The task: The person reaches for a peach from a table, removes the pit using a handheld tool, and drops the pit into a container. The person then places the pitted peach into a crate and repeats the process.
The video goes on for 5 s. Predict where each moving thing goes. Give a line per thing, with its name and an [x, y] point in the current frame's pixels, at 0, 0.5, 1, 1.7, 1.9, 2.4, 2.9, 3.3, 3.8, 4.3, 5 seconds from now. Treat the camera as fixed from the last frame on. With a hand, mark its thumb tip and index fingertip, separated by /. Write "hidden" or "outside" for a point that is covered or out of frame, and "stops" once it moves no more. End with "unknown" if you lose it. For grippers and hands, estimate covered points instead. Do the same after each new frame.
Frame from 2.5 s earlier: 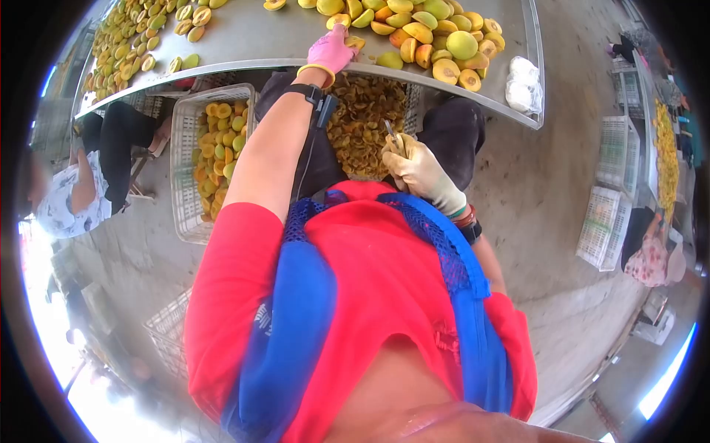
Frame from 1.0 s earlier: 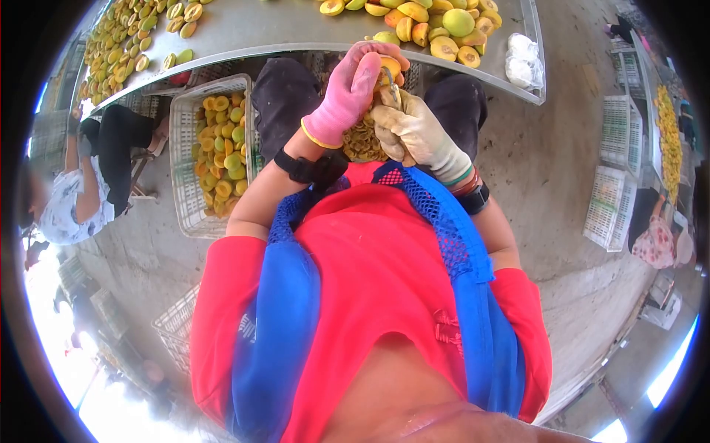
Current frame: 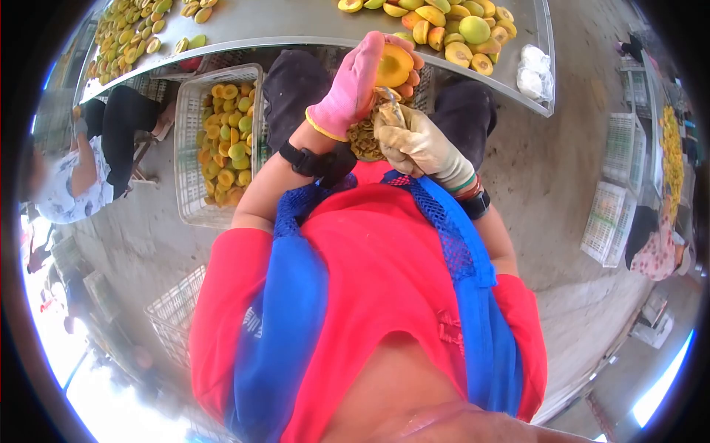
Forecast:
metal pitting tool with wooden handle: [389, 109] [381, 106] [381, 108] [406, 103] [409, 100] [402, 64] [402, 79] [398, 91] [387, 96] [395, 102] [412, 96]
yellow peach half: [392, 65] [261, 89] hidden hidden hidden hidden hidden hidden hidden hidden hidden
yellow peach half: hidden [335, 5] [335, 5] outside outside [380, 25] [406, 53] [403, 62] [386, 58] [225, 80] hidden
left hand: [372, 32]/[412, 51] [242, 71]/[269, 71] [213, 172]/[202, 172] [359, 3]/[338, 6] [364, 6]/outside [376, 15]/[390, 21] [388, 43]/[405, 40] [379, 42]/[414, 52] [357, 34]/[399, 46] [231, 76]/[221, 79] [355, 6]/outside
right hand: [382, 123]/[387, 132] [375, 122]/[379, 124] [379, 126]/[380, 128] [403, 126]/[407, 124] [407, 120]/[411, 118] [395, 87]/[392, 81] [386, 97]/[394, 98] [386, 109]/[391, 121] [376, 118]/[383, 127] [391, 116]/[398, 116] [406, 112]/[412, 116]

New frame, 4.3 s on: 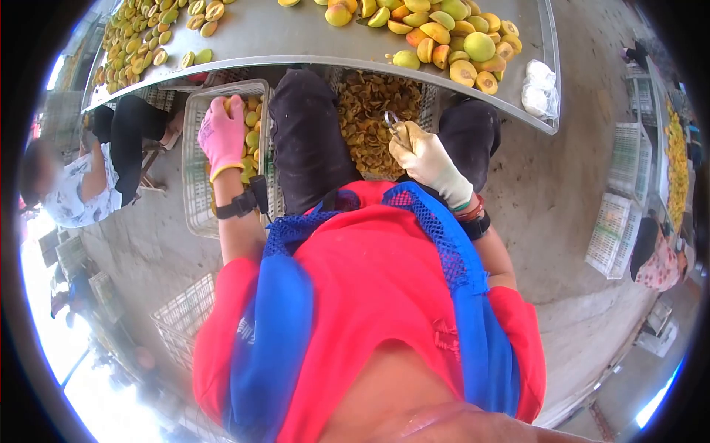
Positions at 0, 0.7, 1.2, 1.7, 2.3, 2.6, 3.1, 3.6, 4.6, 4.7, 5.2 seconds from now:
metal pitting tool with wooden handle: [397, 128] [415, 122] [411, 107] [415, 110] [413, 116] [406, 116] [400, 129] [383, 141] [350, 140] [358, 136] [519, 66]
yellow peach half: hidden [347, 15] [378, 50] [406, 88] [403, 90] [404, 90] [392, 105] [390, 101] [296, 104] [272, 108] hidden
left hand: [237, 98]/[227, 99] [359, 23]/[336, 7] [368, 50]/[384, 26] [380, 75]/[407, 55] [389, 97]/[403, 64] [389, 97]/[402, 66] [366, 61]/[419, 96] [368, 57]/[413, 84] [270, 87]/[285, 78] [252, 93]/[260, 86] [244, 81]/[232, 76]
right hand: [394, 143]/[400, 142] [408, 139]/[414, 142] [397, 134]/[401, 134] [395, 126]/[400, 126] [394, 129]/[392, 138] [390, 130]/[389, 138] [385, 146]/[390, 159] [373, 165]/[377, 165] [347, 160]/[353, 159] [354, 152]/[360, 152] [462, 67]/[437, 89]

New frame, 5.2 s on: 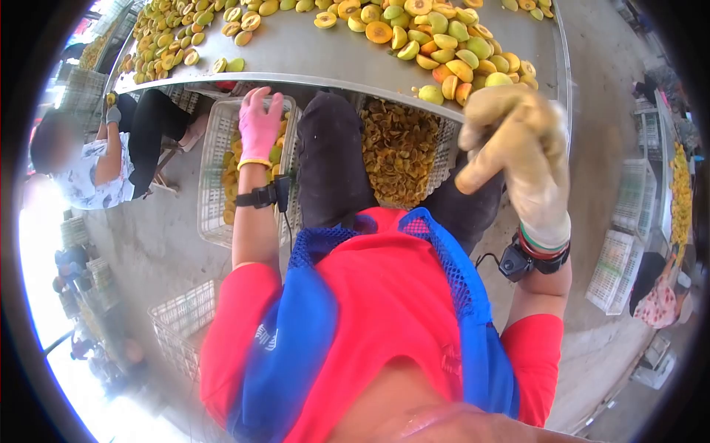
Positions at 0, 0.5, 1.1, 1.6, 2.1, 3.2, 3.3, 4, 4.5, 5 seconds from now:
metal pitting tool with wooden handle: [544, 122] [634, 205] [606, 243] [474, 114] [450, 137] [421, 148] [421, 154] [413, 162] [417, 156] [434, 167]
yellow peach half: [378, 32] [380, 29] [389, 42] [438, 106] [423, 122] [428, 130] [431, 136] [373, 111] hidden hidden
left hand: [279, 97]/[266, 90] [378, 33]/[371, 17] [391, 56]/[383, 39] [423, 116]/[439, 87] [405, 102]/[426, 95] [407, 102]/[434, 110] [413, 107]/[438, 120] [343, 76]/[382, 92] [268, 106]/[257, 104] [425, 63]/[419, 38]
right hand: [500, 119]/[477, 135] [557, 130]/[499, 152] [594, 158]/[553, 163] [459, 114]/[458, 120] [431, 139]/[438, 138] [405, 158]/[407, 155] [405, 167]/[404, 169] [403, 180]/[409, 183] [414, 171]/[420, 167] [429, 177]/[436, 172]

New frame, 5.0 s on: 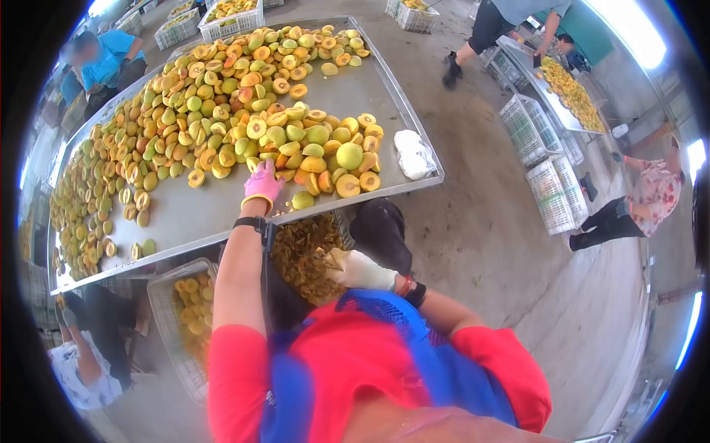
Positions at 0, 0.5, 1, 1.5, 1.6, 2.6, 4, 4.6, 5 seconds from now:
metal pitting tool with wooden handle: [330, 260] [326, 258] [349, 237] [343, 241] [351, 236] [326, 255] [316, 276] [310, 286] [306, 277]
yellow-green peach half: hidden [284, 178] [328, 248] [317, 245] [314, 236] [311, 248] [310, 260] [306, 264] hidden
left hand: [283, 178]/[268, 159] [283, 191]/[276, 174] [329, 263]/[332, 235] [328, 247]/[319, 214] [308, 241]/[313, 214] [294, 241]/[314, 221] [286, 238]/[324, 252] [286, 246]/[313, 255] [179, 275]/[189, 274]
right hand: [329, 270]/[334, 262] [328, 268]/[334, 261] [342, 234]/[338, 243] [338, 242]/[339, 237] [338, 249]/[339, 245] [319, 269]/[320, 272] [313, 293]/[309, 292] [313, 304]/[314, 301] [309, 288]/[311, 277]

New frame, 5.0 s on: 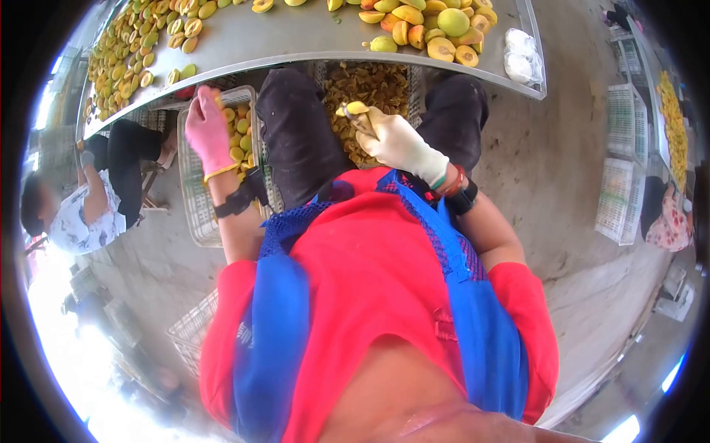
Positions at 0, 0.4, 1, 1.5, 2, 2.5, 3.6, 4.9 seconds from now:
metal pitting tool with wooden handle: [359, 121] [365, 114] [395, 96] [417, 87] [414, 84] [409, 77] [384, 96] [401, 113]
yellow peach half: hidden hidden hidden [373, 17] [374, 17] [365, 43] [383, 65] hidden
peach pit with yellow flesh: [355, 109] [361, 99] [375, 94] hidden hidden hidden hidden hidden
left hand: [204, 89]/[218, 91] [348, 106]/[349, 86] [347, 75]/[346, 64] [381, 20]/[364, 14] [377, 15]/[376, 4] [337, 25]/[372, 22] [365, 59]/[381, 45] [411, 39]/[394, 16]
right hand: [358, 135]/[365, 123] [359, 124]/[370, 102] [387, 104]/[395, 76] [404, 98]/[409, 84] [303, 346]/[306, 302] [402, 101]/[414, 85] [368, 108]/[375, 110] [393, 125]/[399, 127]

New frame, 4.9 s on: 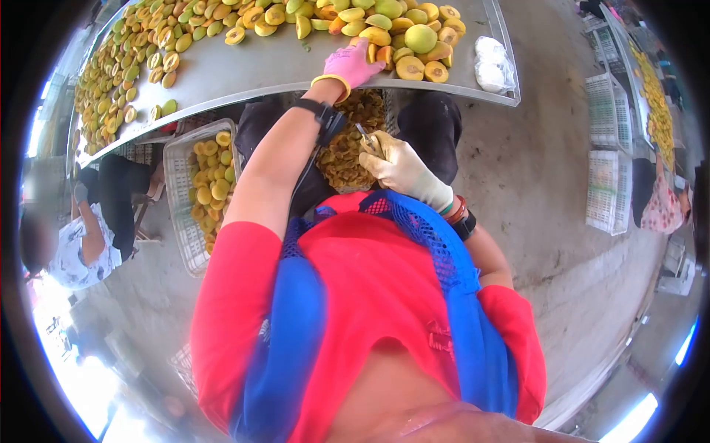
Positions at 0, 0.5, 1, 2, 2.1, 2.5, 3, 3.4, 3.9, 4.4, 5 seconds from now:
metal pitting tool with wooden handle: [369, 143] [381, 127] [375, 112] [357, 132] [357, 137] [354, 157] [348, 144] [344, 138] [368, 132] [390, 129] [375, 124]
yellow peach half: [369, 52] [350, 55] [352, 80] [345, 107] [343, 112] [346, 129] [352, 117] [231, 135] hidden hidden hidden
orange-yellow peach half: [385, 56] [385, 56] [385, 56] [385, 56] [385, 56] [385, 56] [385, 56] [385, 56] [385, 56] [378, 65] [345, 109]
left hand: [379, 63]/[360, 40] [347, 66]/[349, 50] [348, 85]/[351, 63] [344, 111]/[355, 85] [342, 114]/[357, 91] [355, 138]/[365, 115] [334, 110]/[358, 101] [209, 128]/[222, 120] [334, 74]/[320, 59] [379, 65]/[364, 55] [329, 72]/[357, 80]
right hand: [362, 156]/[369, 157] [369, 139]/[370, 141] [362, 128]/[370, 125] [345, 153]/[358, 153] [343, 159]/[358, 161] [346, 174]/[363, 181] [339, 163]/[349, 174] [337, 152]/[341, 156] [357, 145]/[363, 148] [379, 140]/[381, 144] [362, 143]/[369, 139]

